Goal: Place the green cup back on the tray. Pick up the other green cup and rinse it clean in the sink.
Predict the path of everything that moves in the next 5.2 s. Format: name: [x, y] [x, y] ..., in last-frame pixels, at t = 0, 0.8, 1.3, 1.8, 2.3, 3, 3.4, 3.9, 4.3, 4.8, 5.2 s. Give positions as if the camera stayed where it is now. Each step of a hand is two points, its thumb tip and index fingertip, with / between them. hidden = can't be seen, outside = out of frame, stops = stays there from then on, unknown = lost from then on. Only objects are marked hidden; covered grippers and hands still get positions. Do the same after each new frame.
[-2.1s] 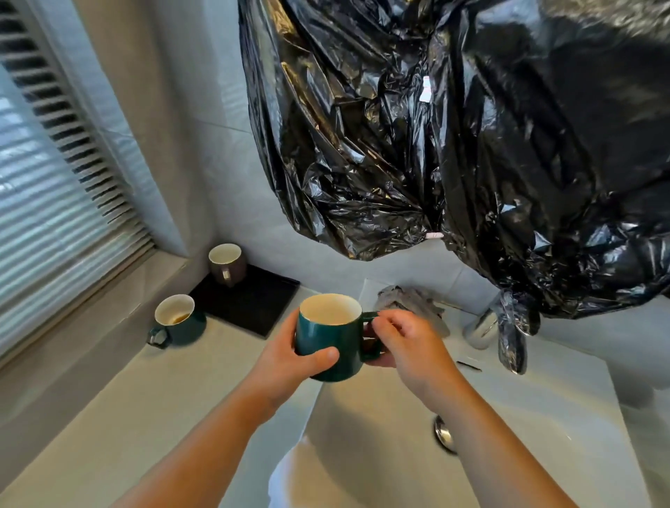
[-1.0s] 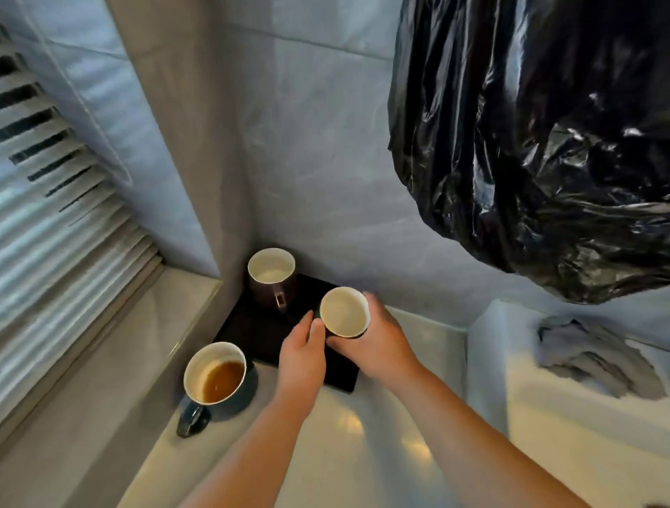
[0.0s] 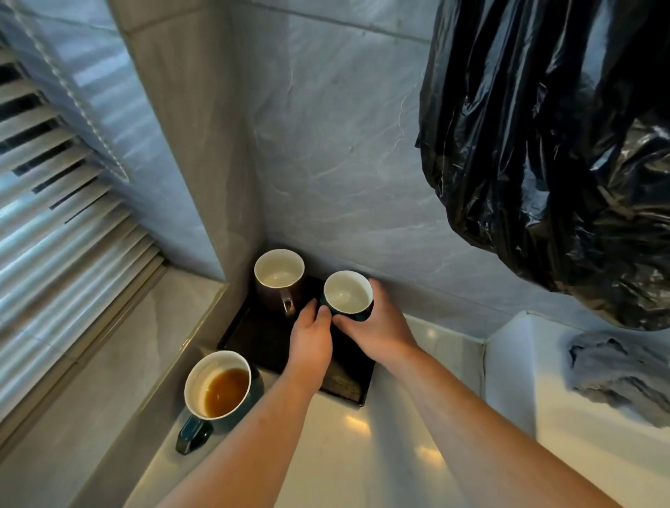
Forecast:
green mug with white interior: [222, 392] [222, 392] [222, 392] [226, 388] [283, 467] outside outside outside outside outside outside
left hand: [325, 306]/[321, 297] [327, 314]/[314, 299] [192, 471]/[211, 464] [200, 415]/[210, 419] outside outside outside outside outside outside outside
right hand: [331, 316]/[353, 283] [331, 322]/[356, 282] [299, 409]/[299, 374] [238, 383]/[243, 351] [301, 482]/[312, 420] outside outside outside outside outside outside

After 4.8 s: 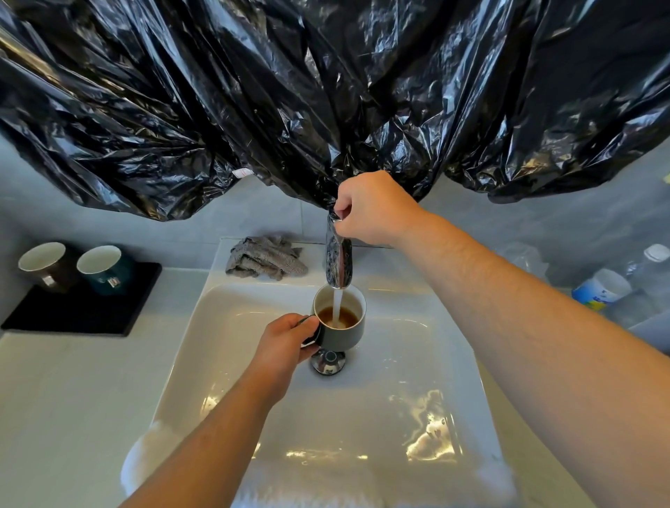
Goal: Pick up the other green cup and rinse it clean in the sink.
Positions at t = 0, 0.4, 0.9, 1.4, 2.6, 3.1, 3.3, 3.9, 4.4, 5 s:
green mug with white interior: [339, 317] [348, 321] [352, 324] [319, 318] [343, 337] [338, 326] [340, 325] [339, 327] [336, 322] [337, 320]
chrome faucet handle: [340, 204] [340, 220] stops
left hand: [312, 321]/[318, 334] [313, 327]/[324, 338] [322, 332]/[331, 343] [305, 320]/[289, 339] [309, 340]/[324, 349] [324, 308]/[331, 310] [350, 316]/[336, 308] [338, 302]/[328, 314] [325, 332]/[312, 335] [328, 331]/[315, 331]
right hand: [344, 223]/[348, 225] [383, 308]/[376, 296] [361, 306]/[359, 286] [342, 325]/[325, 304] [362, 314]/[344, 318] [354, 298]/[330, 310] [360, 298]/[330, 310] [351, 298]/[330, 308] [344, 301]/[333, 298] [324, 314]/[335, 298]

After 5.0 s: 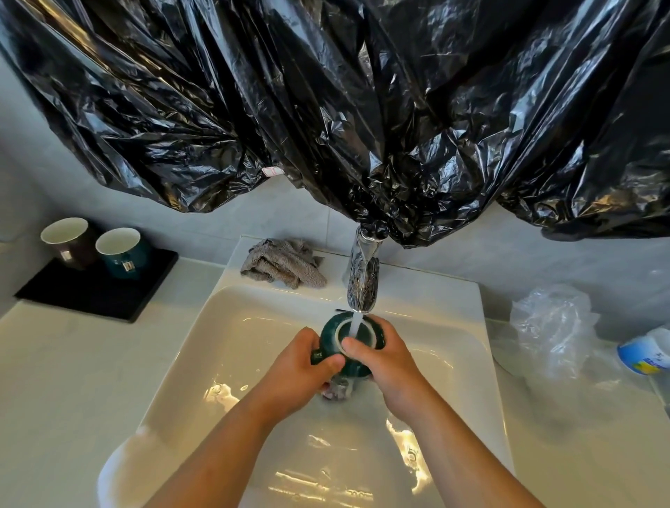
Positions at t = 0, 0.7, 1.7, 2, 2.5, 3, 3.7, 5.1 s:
green mug with white interior: [352, 345] [353, 361] [362, 353] [366, 352] [348, 347] [336, 350] [342, 362] [348, 355]
left hand: [340, 355]/[326, 353] [323, 343]/[329, 361] [330, 337]/[357, 348] [337, 337]/[364, 347] [329, 326]/[333, 326] [344, 337]/[316, 316] [326, 335]/[340, 334] [323, 321]/[345, 335]
right hand: [339, 336]/[353, 319] [367, 347]/[352, 316] [372, 320]/[363, 321] [373, 321]/[369, 318] [372, 328]/[353, 335] [365, 322]/[346, 326] [367, 341]/[350, 341] [372, 336]/[353, 340]

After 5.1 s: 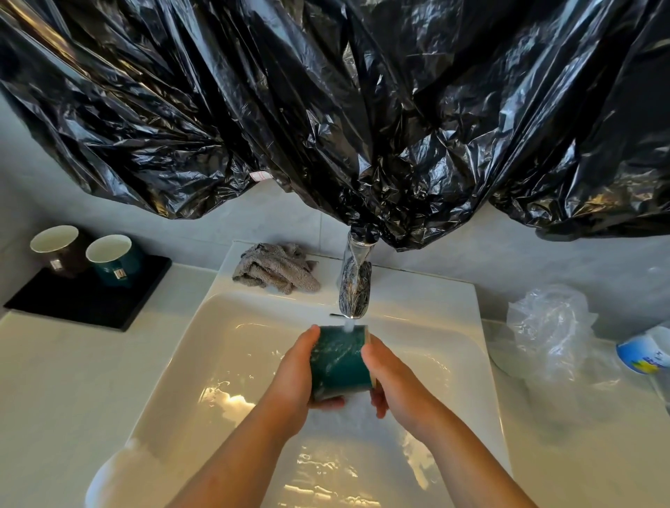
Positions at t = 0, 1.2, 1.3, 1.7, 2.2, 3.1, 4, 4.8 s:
green mug with white interior: [341, 361] [347, 365] [348, 366] [344, 369] [343, 394] [366, 374] [373, 343] [373, 345]
left hand: [315, 327]/[339, 340] [335, 346]/[335, 340] [335, 348]/[339, 340] [329, 354]/[339, 345] [328, 374]/[317, 342] [359, 391]/[347, 332] [350, 396]/[331, 287] [347, 399]/[330, 288]
right hand: [365, 342]/[346, 346] [354, 293]/[359, 228] [356, 295]/[359, 228] [366, 318]/[358, 266] [384, 387]/[360, 388] [386, 399]/[399, 329] [388, 388]/[408, 305] [391, 394]/[408, 308]

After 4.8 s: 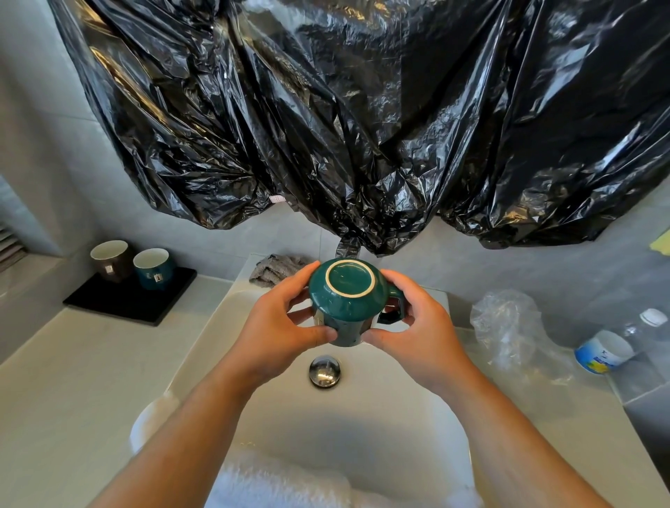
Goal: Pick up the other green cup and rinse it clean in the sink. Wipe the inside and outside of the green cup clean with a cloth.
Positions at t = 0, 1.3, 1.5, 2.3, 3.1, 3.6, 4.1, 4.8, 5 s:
green mug with white interior: [348, 301] [287, 336] [270, 316] [220, 305] [284, 367] [308, 374] [329, 413] [327, 422] [322, 428]
gray cloth: [278, 270] [278, 270] [278, 270] [268, 286] [334, 395] [339, 424] [351, 478] [343, 480] [346, 495]
left hand: [330, 339]/[321, 265] [268, 302]/[290, 324] [270, 343]/[266, 299] [210, 321]/[224, 295] [278, 369]/[285, 347] [304, 377]/[314, 358] [329, 416]/[336, 392] [321, 433]/[321, 400] [313, 439]/[331, 408]
right hand: [358, 331]/[369, 275] [314, 309]/[297, 324] [305, 294]/[280, 311] [275, 271]/[269, 284] [331, 402]/[324, 375] [332, 420]/[310, 408] [322, 417]/[305, 408] [321, 428]/[302, 415] [318, 437]/[299, 431]

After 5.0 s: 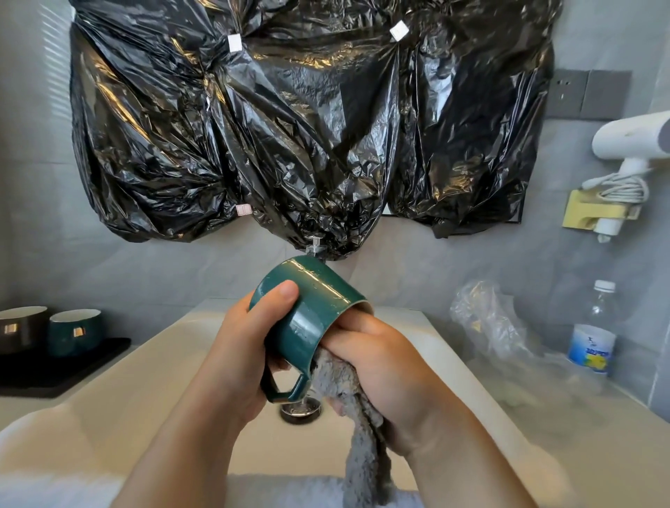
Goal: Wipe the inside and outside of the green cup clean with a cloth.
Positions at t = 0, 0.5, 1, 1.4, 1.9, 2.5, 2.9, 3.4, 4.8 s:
green mug with white interior: [309, 311] [312, 320] [311, 318] [316, 319] [326, 325] [322, 330] [318, 337] [337, 307] [326, 313]
gray cloth: [356, 414] [349, 433] [352, 444] [381, 409] [393, 414] [377, 426] [375, 457] [362, 409] [356, 435]
left hand: [299, 300]/[317, 302] [307, 302]/[300, 317] [311, 295]/[307, 315] [300, 298]/[331, 302] [286, 297]/[329, 315] [318, 298]/[346, 319] [317, 304]/[338, 320] [269, 291]/[305, 277] [344, 312]/[330, 285]
right hand: [305, 330]/[278, 315] [302, 357]/[274, 334] [318, 353]/[298, 358] [319, 327]/[297, 294] [334, 325]/[312, 309] [314, 339]/[290, 330] [313, 358]/[286, 352] [334, 316]/[313, 305] [325, 340]/[310, 346]

